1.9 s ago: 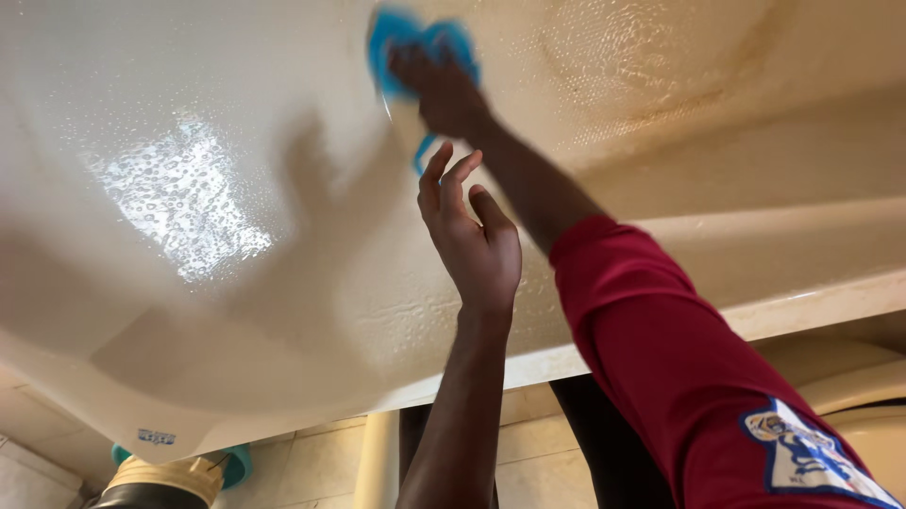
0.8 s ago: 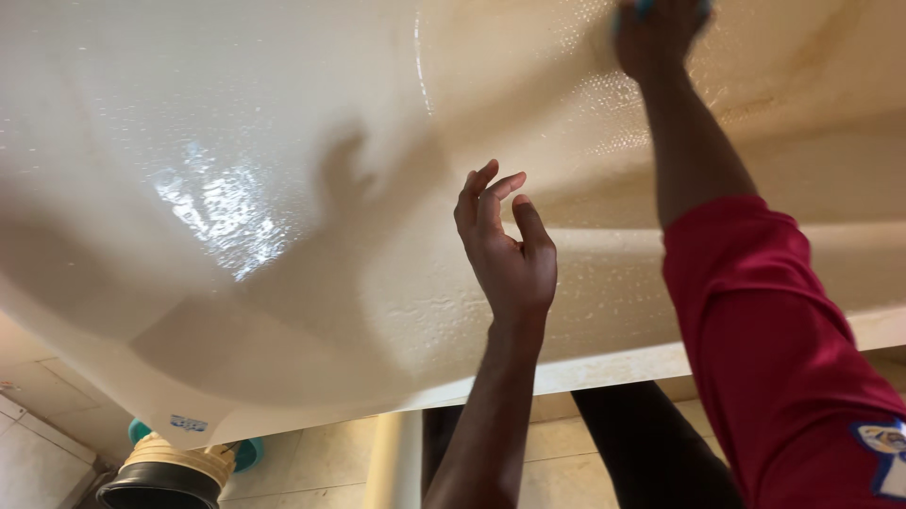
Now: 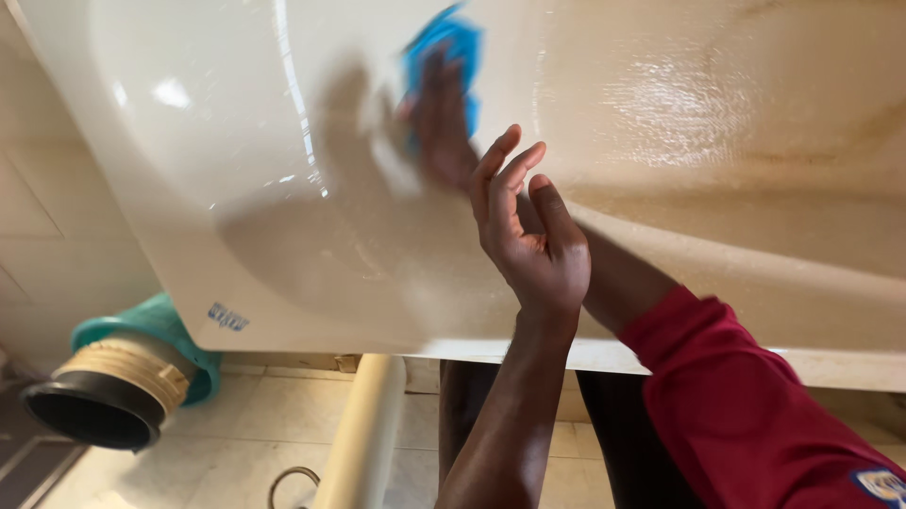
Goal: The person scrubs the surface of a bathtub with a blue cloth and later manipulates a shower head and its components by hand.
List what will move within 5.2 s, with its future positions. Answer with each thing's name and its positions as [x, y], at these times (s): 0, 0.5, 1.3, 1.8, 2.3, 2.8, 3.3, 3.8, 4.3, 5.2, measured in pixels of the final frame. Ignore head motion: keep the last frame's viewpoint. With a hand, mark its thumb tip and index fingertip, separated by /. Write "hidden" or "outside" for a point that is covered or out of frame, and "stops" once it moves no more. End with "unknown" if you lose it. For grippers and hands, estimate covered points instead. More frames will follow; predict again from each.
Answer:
blue cloth: [443, 64] hidden hidden [183, 277] [514, 321] [583, 274] [830, 326] [825, 264] outside outside
left hand: [538, 183]/[542, 147] [391, 224]/[376, 199] [247, 255]/[213, 237] [167, 376]/[128, 368] [374, 388]/[370, 367] [591, 375]/[605, 355] [751, 350]/[777, 333] [790, 311]/[776, 276] [789, 316]/[774, 276] [774, 314]/[761, 279]
right hand: [430, 77]/[457, 37] [276, 88]/[271, 57] [160, 200]/[108, 161] [207, 310]/[144, 308] [511, 362]/[505, 321] [554, 303]/[549, 284] [809, 349]/[814, 325] [801, 271]/[800, 276] [902, 296]/[893, 297] outside

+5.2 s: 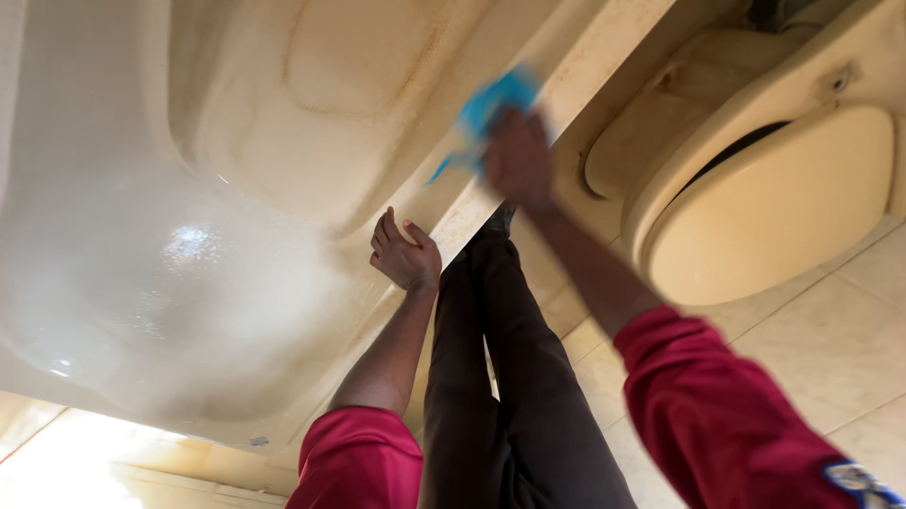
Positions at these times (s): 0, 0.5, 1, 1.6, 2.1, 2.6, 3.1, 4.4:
blue cloth: [498, 107] [520, 140] outside outside outside outside outside outside
left hand: [407, 222]/[390, 210] [415, 218]/[395, 185] [503, 162]/[499, 119] outside outside outside outside outside
right hand: [489, 146]/[489, 127] [476, 172]/[504, 137] [558, 50]/outside outside outside outside outside outside

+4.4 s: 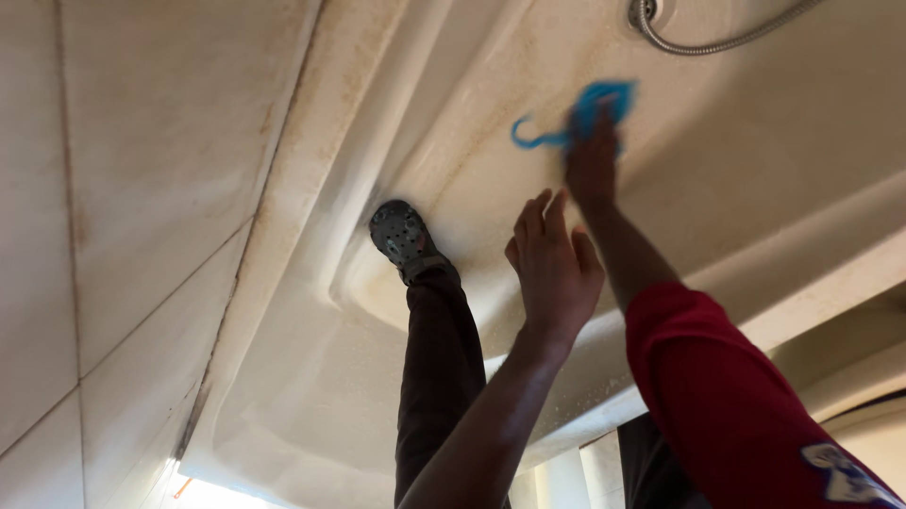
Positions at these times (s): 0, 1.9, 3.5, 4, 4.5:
blue cloth: [600, 110] hidden [355, 93] [347, 100] [340, 106]
left hand: [581, 233]/[561, 190] [455, 192]/[435, 147] [394, 291]/[357, 271] [391, 294]/[357, 275] [402, 303]/[366, 285]

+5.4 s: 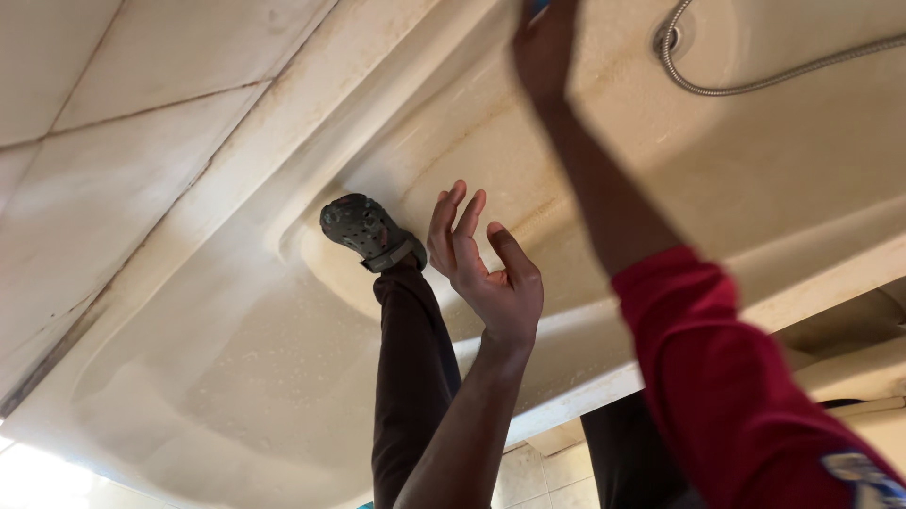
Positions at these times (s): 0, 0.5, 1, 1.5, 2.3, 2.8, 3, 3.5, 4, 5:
blue cloth: [538, 6] [456, 163] [516, 100] outside [667, 112] [693, 38] [658, 46] [714, 69] [733, 45] [722, 166]
left hand: [493, 231]/[483, 192] [551, 202]/[551, 165] [610, 163]/[622, 141] [657, 128]/[669, 108] [695, 143]/[701, 119] [703, 140]/[710, 118] [704, 138]/[712, 116] [703, 149]/[712, 125] [718, 159]/[725, 136] [637, 229]/[641, 211]
right hand: outside [489, 141]/[474, 107] [519, 136]/[511, 104] [638, 17]/outside [605, 100]/[661, 94] [619, 63]/[669, 31] [613, 66]/[643, 45] [664, 104]/[696, 61] [748, 93]/[751, 53] [680, 204]/[703, 182]

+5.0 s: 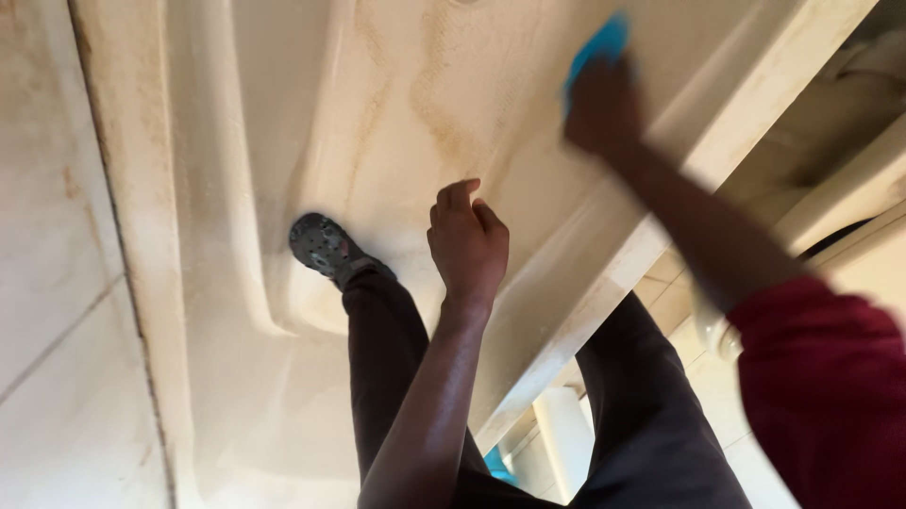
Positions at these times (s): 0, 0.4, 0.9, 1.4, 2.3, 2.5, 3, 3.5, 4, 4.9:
blue cloth: [599, 54] [605, 76] [612, 103] [455, 172] [402, 62] [427, 86] [274, 168] [265, 276] [313, 97] [366, 60]
left hand: [479, 206]/[477, 187] [518, 238]/[509, 216] [507, 251]/[497, 228] [479, 254]/[463, 231] [390, 266]/[370, 253] [383, 268]/[363, 254] [320, 300]/[291, 285] [297, 313]/[268, 302] [341, 288]/[311, 274] [364, 288]/[338, 263]
right hand: [578, 114]/[591, 78] [512, 276]/[514, 266] [604, 171]/[606, 127] [480, 157]/[476, 121] [420, 67]/[413, 50] [437, 124]/[420, 100] [274, 173]/[271, 150] [295, 266]/[269, 282] [341, 121]/[306, 126] [368, 92]/[351, 69]

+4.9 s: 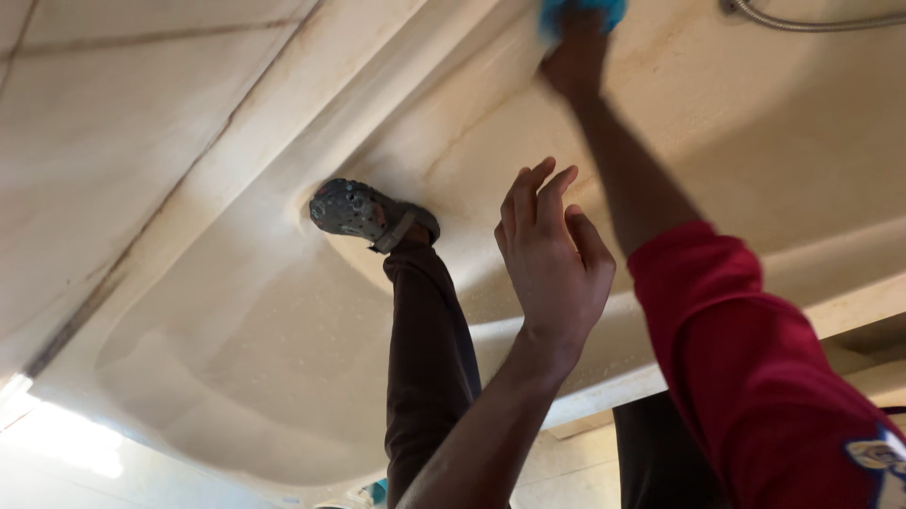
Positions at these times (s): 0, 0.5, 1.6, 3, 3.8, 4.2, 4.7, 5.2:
blue cloth: [580, 14] [494, 210] [538, 30] [645, 106] [613, 203] [755, 114] [697, 263] outside
left hand: [573, 217]/[573, 171] [664, 223]/[660, 180] [697, 163]/[712, 109] [777, 156]/[790, 110] [699, 190]/[709, 154] [654, 262]/[672, 236] [704, 311]/[723, 259] [799, 306]/[809, 220]
right hand: [557, 46]/[559, 13] [505, 203]/[493, 183] [547, 68]/[535, 42] [606, 164]/[616, 120] [588, 202]/[600, 189] [747, 127]/[774, 103] [682, 286]/[683, 284] outside

